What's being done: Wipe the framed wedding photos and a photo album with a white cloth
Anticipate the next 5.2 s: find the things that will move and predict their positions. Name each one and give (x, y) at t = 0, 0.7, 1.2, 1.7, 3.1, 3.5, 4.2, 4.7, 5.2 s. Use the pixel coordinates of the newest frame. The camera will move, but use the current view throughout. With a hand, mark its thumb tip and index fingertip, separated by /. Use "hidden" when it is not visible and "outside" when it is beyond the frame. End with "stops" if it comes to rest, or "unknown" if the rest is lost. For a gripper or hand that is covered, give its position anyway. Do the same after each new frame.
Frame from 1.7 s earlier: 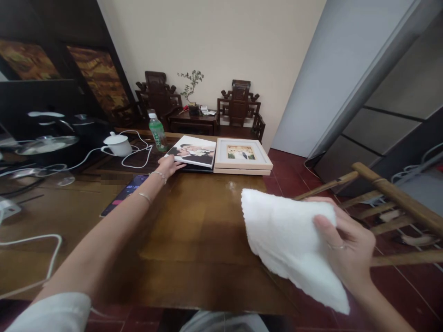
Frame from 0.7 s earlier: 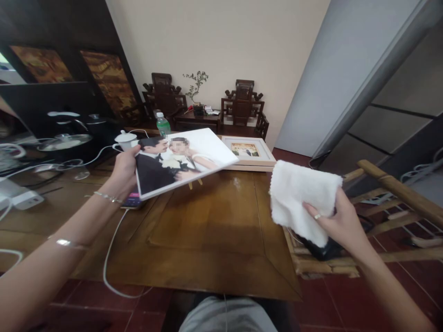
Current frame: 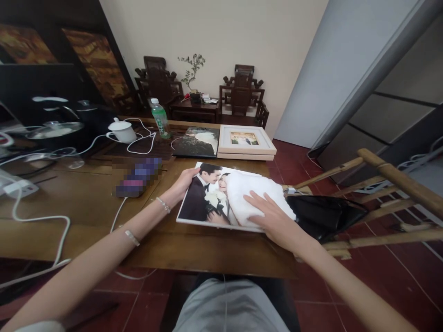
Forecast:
white cloth: (259, 199) (259, 211) (253, 172) (259, 199) (251, 170) (254, 218) (250, 194) (245, 176) (247, 206)
left hand: (203, 170)/(205, 171) (212, 183)/(204, 177) (212, 193)/(212, 181) (212, 192)/(213, 180) (209, 190)/(210, 178) stops
right hand: (268, 220)/(245, 221) (271, 236)/(242, 235) (258, 185)/(240, 179) (269, 221)/(243, 217) (254, 184)/(235, 177) (262, 246)/(235, 244) (253, 216)/(231, 210) (245, 189)/(227, 183) (250, 229)/(227, 224)

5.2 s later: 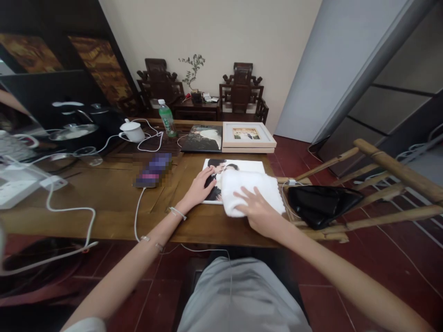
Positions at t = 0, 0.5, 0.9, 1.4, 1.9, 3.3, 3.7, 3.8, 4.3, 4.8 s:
white cloth: (251, 193) (245, 161) (248, 186) (242, 168) (247, 192) (244, 164) (227, 160) (244, 160) (255, 164) (259, 196)
right hand: (254, 212)/(233, 209) (242, 173)/(228, 169) (250, 206)/(230, 201) (233, 182)/(223, 176) (241, 214)/(229, 213) (232, 170)/(225, 169) (218, 163)/(213, 164) (233, 161)/(228, 160) (245, 171)/(240, 169) (254, 215)/(244, 217)

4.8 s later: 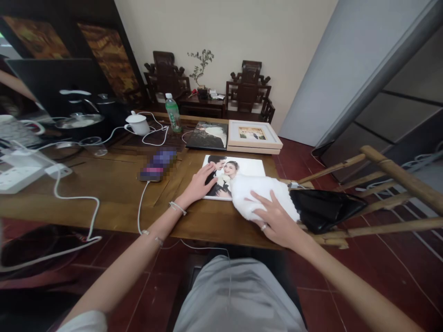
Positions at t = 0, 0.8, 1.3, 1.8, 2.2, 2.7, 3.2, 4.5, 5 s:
white cloth: (263, 197) (257, 171) (253, 170) (257, 177) (250, 177) (249, 165) (242, 180) (243, 164) (244, 184)
left hand: (218, 178)/(219, 166) (218, 178)/(218, 168) (218, 179)/(218, 168) (218, 178)/(219, 168) (215, 176)/(218, 168) (214, 177)/(218, 168) (214, 177)/(218, 167) (212, 170)/(216, 164) (215, 173)/(215, 163)
right hand: (257, 216)/(247, 217) (245, 181)/(240, 179) (242, 178)/(236, 175) (247, 192)/(239, 189) (241, 193)/(232, 190) (236, 176)/(230, 173) (231, 197)/(224, 194) (229, 177)/(220, 169) (248, 202)/(229, 202)

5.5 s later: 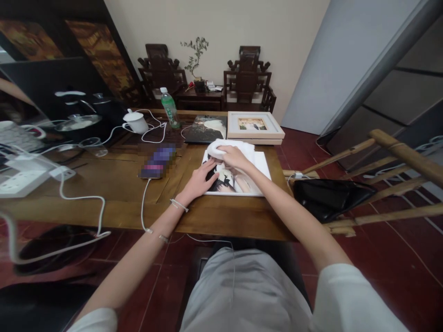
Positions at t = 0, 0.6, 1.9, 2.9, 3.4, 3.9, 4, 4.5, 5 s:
white cloth: (231, 150) (250, 148) hidden (261, 153) (264, 183) (256, 149) (256, 153) (254, 184) (251, 155)
right hand: (221, 156)/(211, 155) (245, 155)/(236, 155) unknown

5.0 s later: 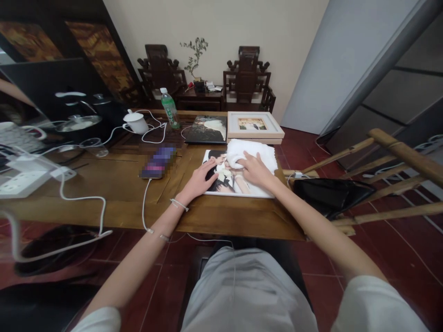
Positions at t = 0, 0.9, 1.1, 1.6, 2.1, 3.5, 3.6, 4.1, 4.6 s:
white cloth: (251, 155) (249, 165) (249, 165) (249, 173) (247, 164) (248, 176) (248, 172) (249, 181) (246, 172)
right hand: (247, 169)/(235, 164) (247, 184)/(231, 179) (247, 184)/(231, 179) (247, 192)/(231, 186) (244, 182)/(229, 176) (247, 195)/(229, 190) (247, 189)/(229, 185) (249, 203)/(230, 198) (245, 190)/(227, 185)

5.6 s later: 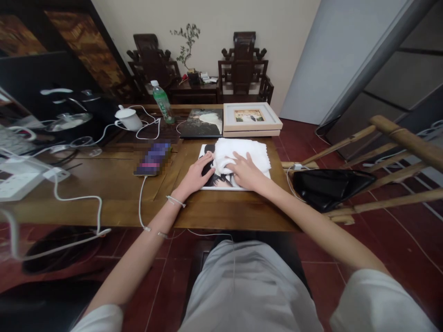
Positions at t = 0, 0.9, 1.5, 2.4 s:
white cloth: (242, 157) (249, 155) (249, 171) (252, 170)
right hand: (239, 173)/(223, 168) (243, 171)/(230, 166) (249, 190)/(231, 186) (254, 187)/(237, 185)

